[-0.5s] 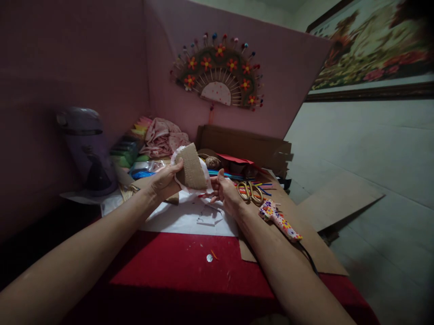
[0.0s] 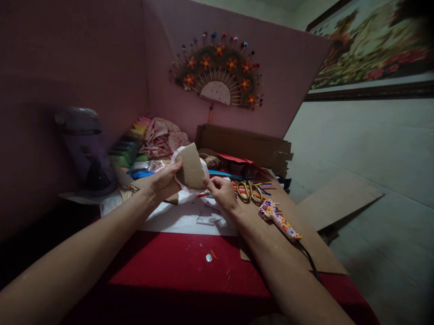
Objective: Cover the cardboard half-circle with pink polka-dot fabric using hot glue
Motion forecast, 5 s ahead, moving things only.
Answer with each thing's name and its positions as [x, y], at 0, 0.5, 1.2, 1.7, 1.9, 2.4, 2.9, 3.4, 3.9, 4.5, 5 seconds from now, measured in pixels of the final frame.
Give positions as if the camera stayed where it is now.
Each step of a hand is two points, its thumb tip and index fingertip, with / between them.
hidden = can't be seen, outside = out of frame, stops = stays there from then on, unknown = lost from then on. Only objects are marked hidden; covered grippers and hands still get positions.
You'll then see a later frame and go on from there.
cardboard half-circle with pink polka-dot fabric: [191, 168] [192, 169] [193, 168] [194, 168] [194, 168] [203, 182] [204, 182] [202, 182] [201, 181] [195, 167] [193, 167]
left hand: [184, 158]/[192, 157] [181, 156]/[195, 154] [189, 163]/[194, 160] [189, 163]/[193, 158] [190, 164]/[194, 158] [200, 183]/[208, 175] [200, 179]/[205, 169] [200, 181]/[206, 172] [198, 176]/[204, 166] [191, 165]/[196, 159] [190, 164]/[195, 159]
right hand: [204, 178]/[208, 189] [203, 180]/[209, 190] [205, 177]/[211, 189] [221, 167]/[210, 182] [222, 167]/[213, 184] [234, 162]/[205, 172] [236, 163]/[216, 167] [220, 169]/[218, 165] [220, 168]/[215, 165] [218, 166]/[202, 182] [221, 165]/[209, 179]

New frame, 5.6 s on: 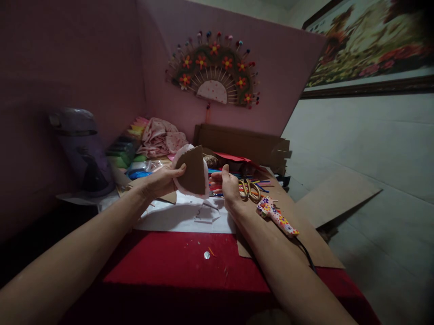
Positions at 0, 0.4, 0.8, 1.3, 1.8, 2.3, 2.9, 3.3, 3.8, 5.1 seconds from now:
cardboard half-circle with pink polka-dot fabric: [191, 171] [198, 181] [199, 184] [198, 185] [198, 186] [198, 181] [190, 167] [190, 167] [189, 167] [197, 164]
left hand: [188, 167]/[193, 162] [194, 182]/[202, 173] [197, 182]/[204, 176] [198, 182]/[205, 176] [198, 181]/[205, 176] [195, 176]/[202, 167] [187, 164]/[192, 162] [187, 165]/[192, 163] [186, 165]/[192, 163] [180, 148]/[200, 151]
right hand: [225, 160]/[212, 175] [220, 162]/[203, 171] [220, 167]/[213, 167] [217, 167]/[214, 166] [218, 170]/[215, 167] [222, 163]/[208, 177] [203, 175]/[203, 176] [202, 181]/[201, 174] [202, 183]/[196, 173] [202, 179]/[204, 183]

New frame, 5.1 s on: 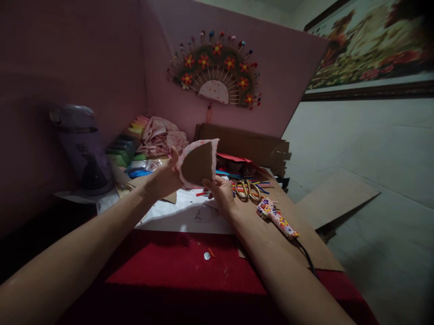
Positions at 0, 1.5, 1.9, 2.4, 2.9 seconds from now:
cardboard half-circle with pink polka-dot fabric: [198, 163] [195, 161] [189, 161] stops
floral-patterned hot glue gun: [276, 217] [276, 217] [276, 217] [274, 216] [297, 206]
left hand: [182, 147]/[202, 151] [200, 169]/[198, 162] [193, 164]/[192, 151] [195, 164]/[195, 153] [193, 164]/[194, 157]
right hand: [203, 179]/[205, 183] [201, 179]/[203, 189] [234, 151]/[220, 166] [272, 223]/[272, 218] [292, 213]/[290, 210]

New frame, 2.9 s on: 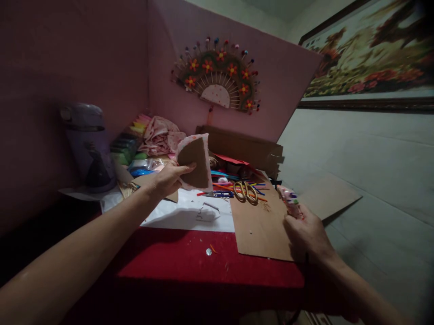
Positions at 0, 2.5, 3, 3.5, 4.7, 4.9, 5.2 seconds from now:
cardboard half-circle with pink polka-dot fabric: [195, 162] [207, 183] stops
floral-patterned hot glue gun: [292, 206] hidden hidden [243, 179] [241, 184] [241, 190] [242, 189]
left hand: [199, 165]/[198, 159] [211, 187]/[213, 179] stops

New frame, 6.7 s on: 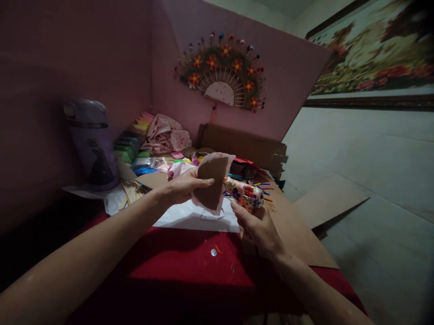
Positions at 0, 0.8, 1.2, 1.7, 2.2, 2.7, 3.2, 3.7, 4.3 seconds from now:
floral-patterned hot glue gun: [245, 196] [245, 201] [245, 196] [247, 196] [245, 203] [244, 197] [243, 208] [243, 206] [244, 201]
right hand: [232, 202]/[233, 212] [232, 206]/[238, 225] [232, 204]/[231, 210] [234, 201]/[228, 197] [232, 208]/[235, 223] [232, 203]/[227, 200] [230, 213]/[230, 225] [230, 212]/[232, 225] [231, 207]/[232, 218]

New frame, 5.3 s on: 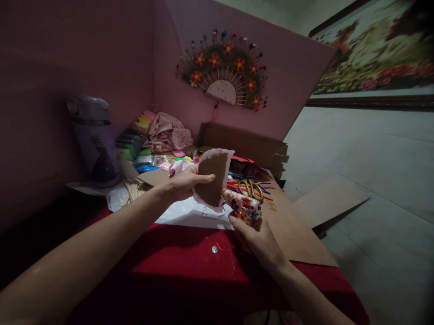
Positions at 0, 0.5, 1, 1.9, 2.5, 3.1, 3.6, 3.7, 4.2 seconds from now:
left hand: [217, 179]/[220, 175] [217, 180]/[221, 174] [216, 178]/[220, 174] [216, 177]/[218, 170] [216, 175]/[217, 164] [215, 173]/[216, 165] [217, 176]/[217, 167] stops
right hand: [230, 215]/[239, 231] [232, 210]/[240, 226] [230, 217]/[230, 230] [227, 218]/[229, 231] [227, 221]/[230, 232] [228, 219]/[231, 232] [229, 212]/[235, 229] [229, 210]/[236, 227] [229, 214]/[238, 231]

